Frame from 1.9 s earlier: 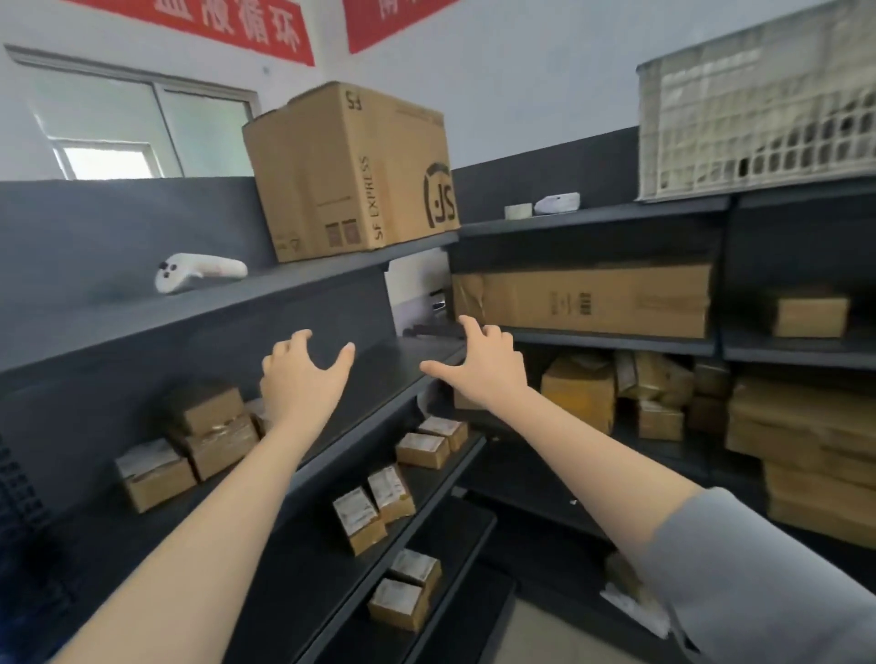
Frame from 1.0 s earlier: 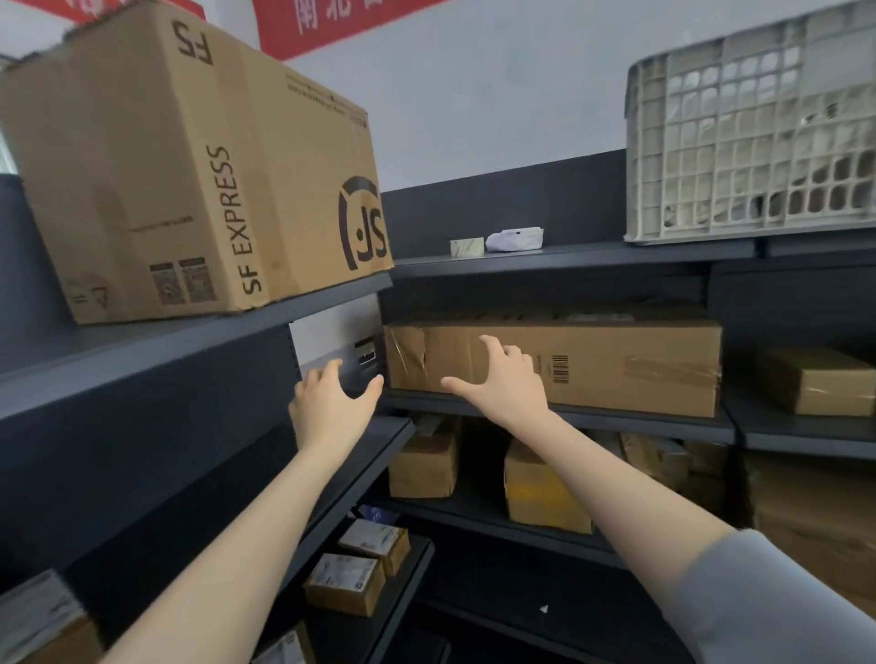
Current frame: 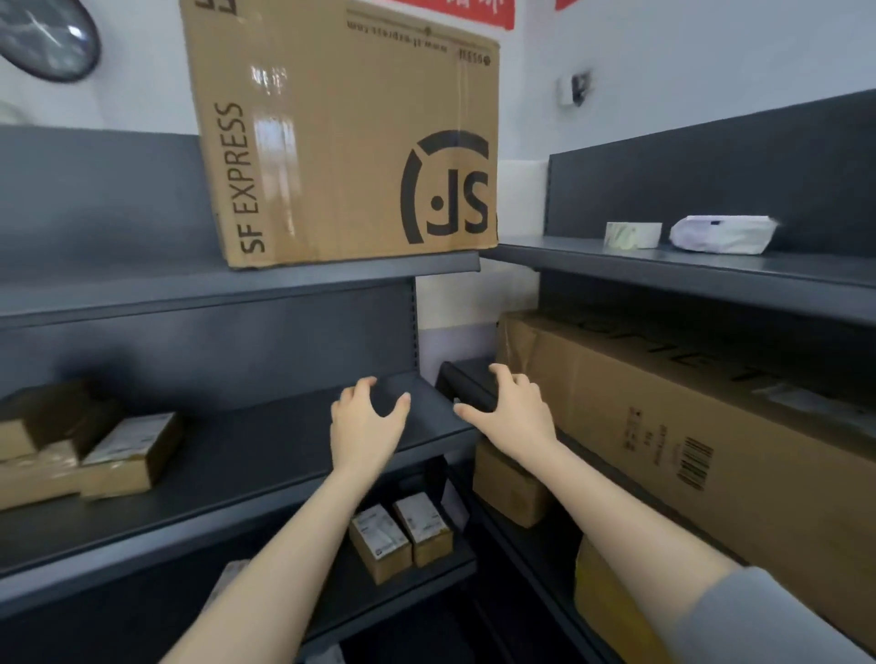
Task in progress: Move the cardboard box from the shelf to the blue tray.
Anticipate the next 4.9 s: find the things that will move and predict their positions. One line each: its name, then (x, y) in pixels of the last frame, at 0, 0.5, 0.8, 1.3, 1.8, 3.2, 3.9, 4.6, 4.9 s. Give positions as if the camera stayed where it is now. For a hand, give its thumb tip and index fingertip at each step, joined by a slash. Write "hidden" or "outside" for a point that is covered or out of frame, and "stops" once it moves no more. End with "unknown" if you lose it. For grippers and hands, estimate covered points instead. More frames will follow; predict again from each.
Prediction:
small cardboard box with white label: (379, 542) (379, 542) (379, 542) (379, 542) (372, 529) (252, 632) outside outside outside
small cardboard box with white label: (423, 527) (423, 527) (423, 527) (423, 527) (421, 522) (361, 592) outside outside outside
left hand: (404, 389)/(374, 375) (427, 486)/(410, 466) (410, 541)/(393, 517) (404, 539)/(378, 516) (407, 543)/(385, 519) (303, 657)/(267, 623) outside unknown
right hand: (455, 401)/(493, 361) (455, 482)/(485, 445) (446, 537)/(470, 503) (411, 550)/(436, 515) (416, 550)/(438, 514) (364, 630)/(384, 557) outside outside outside

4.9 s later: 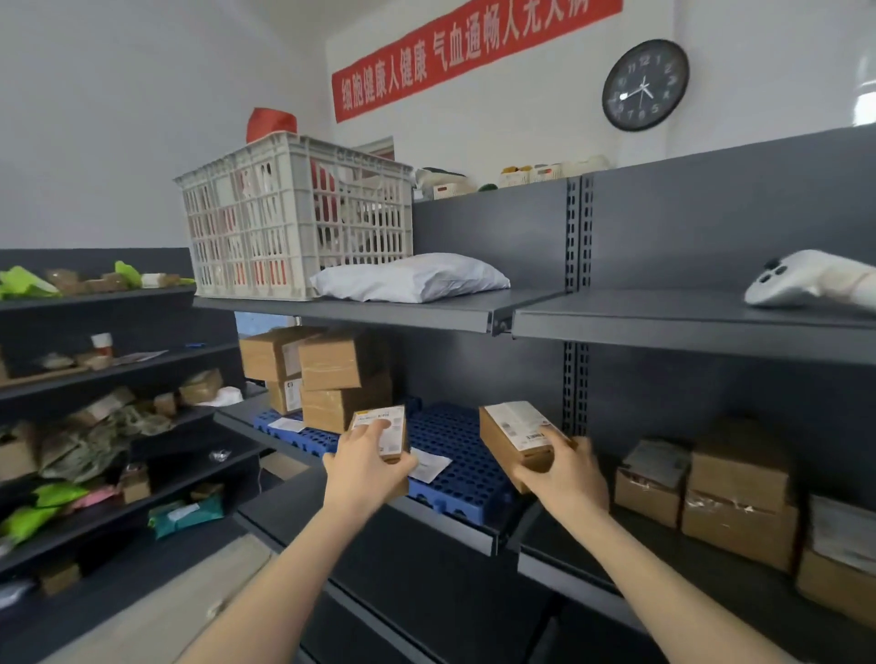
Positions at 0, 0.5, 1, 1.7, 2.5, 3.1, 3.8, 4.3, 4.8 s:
small cardboard box with white label: (382, 437) (415, 406) (425, 410) (425, 420) stops
small cardboard box with white label: (520, 440) (489, 433) (482, 435) (487, 446) stops
left hand: (409, 448)/(388, 418) (428, 415)/(419, 393) (423, 423)/(427, 404) (455, 427)/(463, 399) outside outside outside outside outside
right hand: (512, 462)/(542, 421) (474, 451)/(505, 420) (450, 442)/(497, 425) (480, 455)/(538, 433) unknown

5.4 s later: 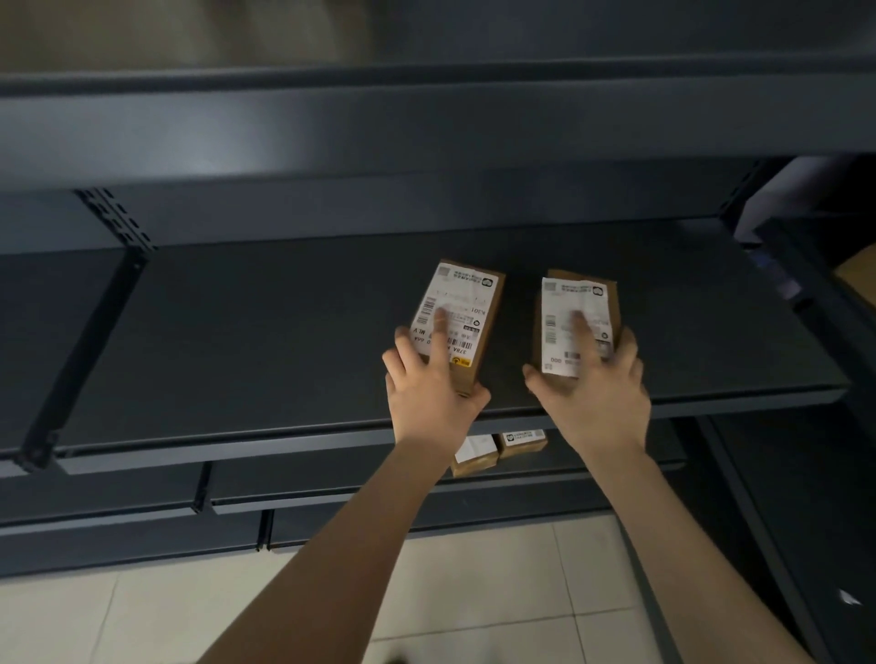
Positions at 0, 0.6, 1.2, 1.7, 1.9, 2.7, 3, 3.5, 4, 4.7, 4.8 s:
long cardboard box with white and yellow label: (457, 322) (454, 319) (326, 380) hidden hidden hidden hidden hidden hidden hidden hidden
small cardboard box with white and yellow label: (578, 326) (563, 327) (547, 343) outside hidden hidden hidden hidden outside outside outside
left hand: (483, 380)/(437, 306) (479, 378)/(434, 306) (407, 486)/(274, 387) unknown
right hand: (527, 369)/(581, 310) (530, 378)/(574, 311) (564, 472)/(600, 318) unknown

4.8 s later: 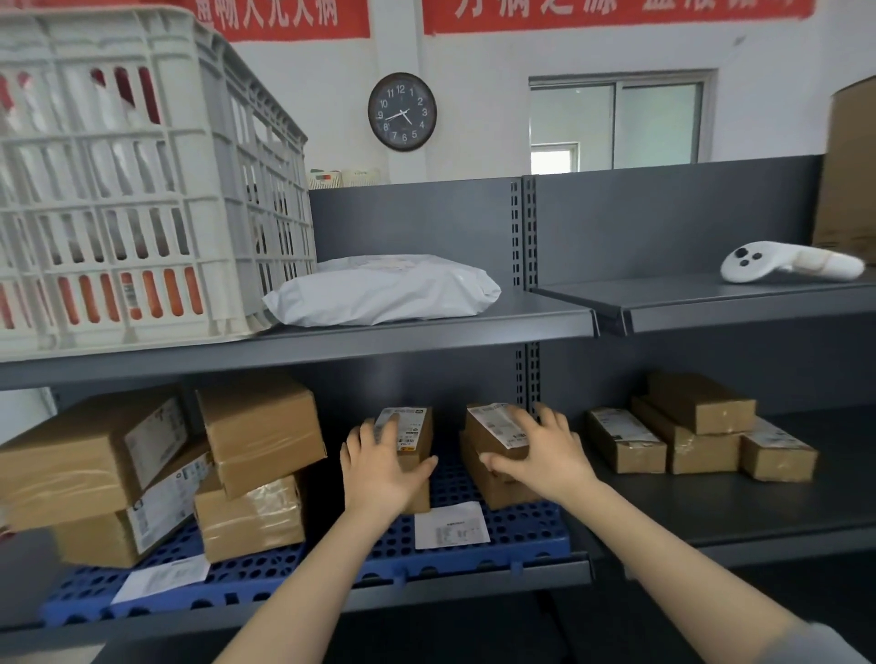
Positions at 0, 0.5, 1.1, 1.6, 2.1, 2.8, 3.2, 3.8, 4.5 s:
left hand: (435, 450)/(392, 407) (501, 450)/(467, 397) (784, 474)/(709, 391) outside outside outside outside outside outside
right hand: (483, 452)/(509, 400) (577, 461)/(611, 405) outside outside outside outside outside outside outside

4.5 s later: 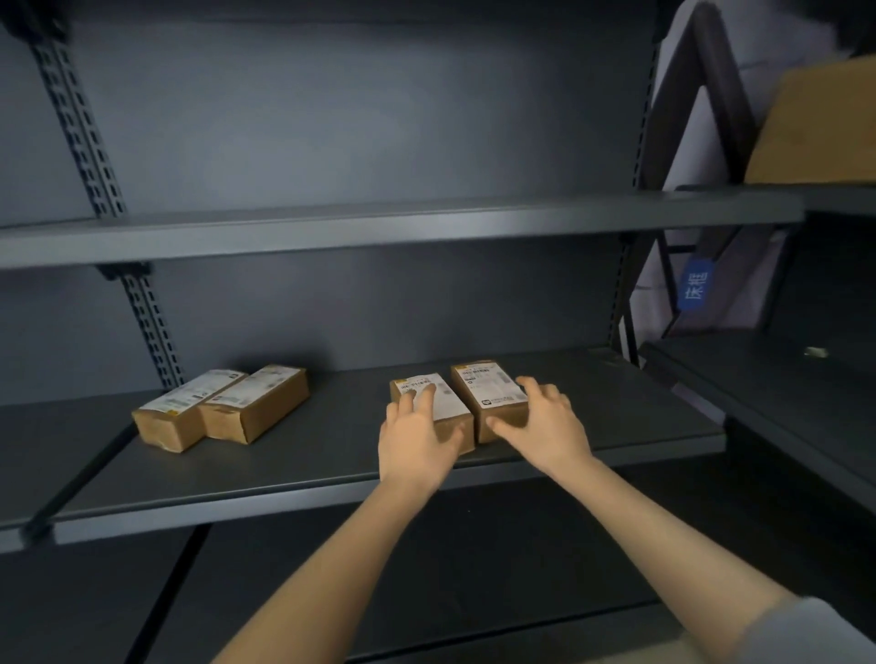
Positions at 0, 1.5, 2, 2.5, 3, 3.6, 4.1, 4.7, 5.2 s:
small cardboard box with white label: (431, 408) (250, 409) outside hidden hidden hidden hidden outside outside
small cardboard box with white label: (490, 397) (375, 383) outside hidden hidden hidden hidden outside outside
left hand: (460, 417)/(429, 377) (280, 434)/(215, 389) outside unknown
right hand: (488, 413)/(520, 374) (366, 426)/(401, 368) outside unknown

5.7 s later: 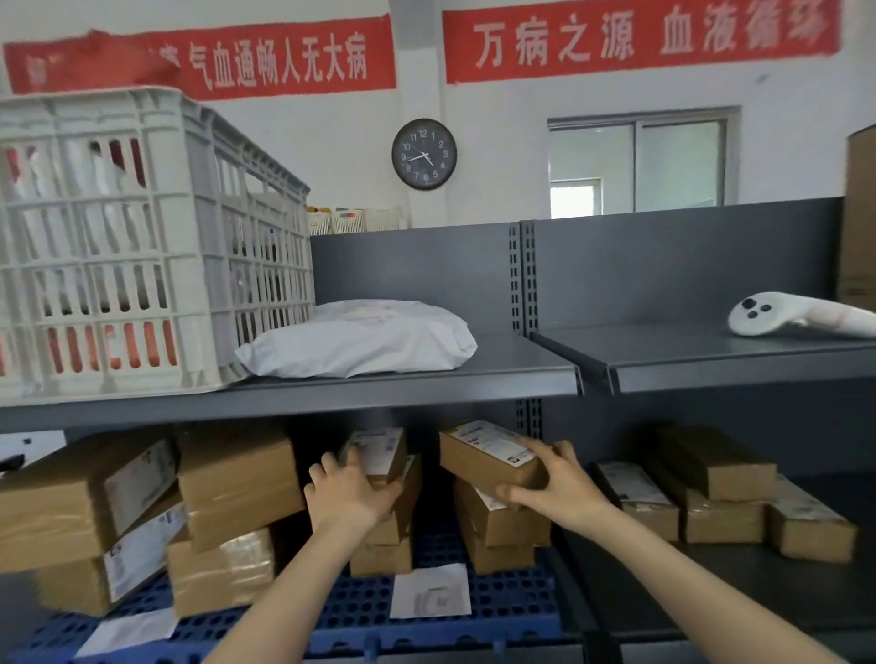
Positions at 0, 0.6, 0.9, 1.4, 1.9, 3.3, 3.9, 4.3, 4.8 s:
left hand: (400, 471)/(350, 439) (408, 463)/(358, 427) (405, 461)/(356, 421) (360, 482)/(321, 434) (276, 516)/(272, 501) (341, 478)/(372, 484) (340, 447)/(373, 460) (338, 451)/(376, 463) (330, 459)/(353, 470)
right hand: (496, 490)/(517, 435) (496, 480)/(524, 416) (499, 476)/(529, 410) (475, 479)/(503, 426) (394, 488)/(410, 476) (409, 447)/(396, 473) (413, 439)/(416, 468) (410, 442)/(400, 465) (419, 446)/(425, 467)

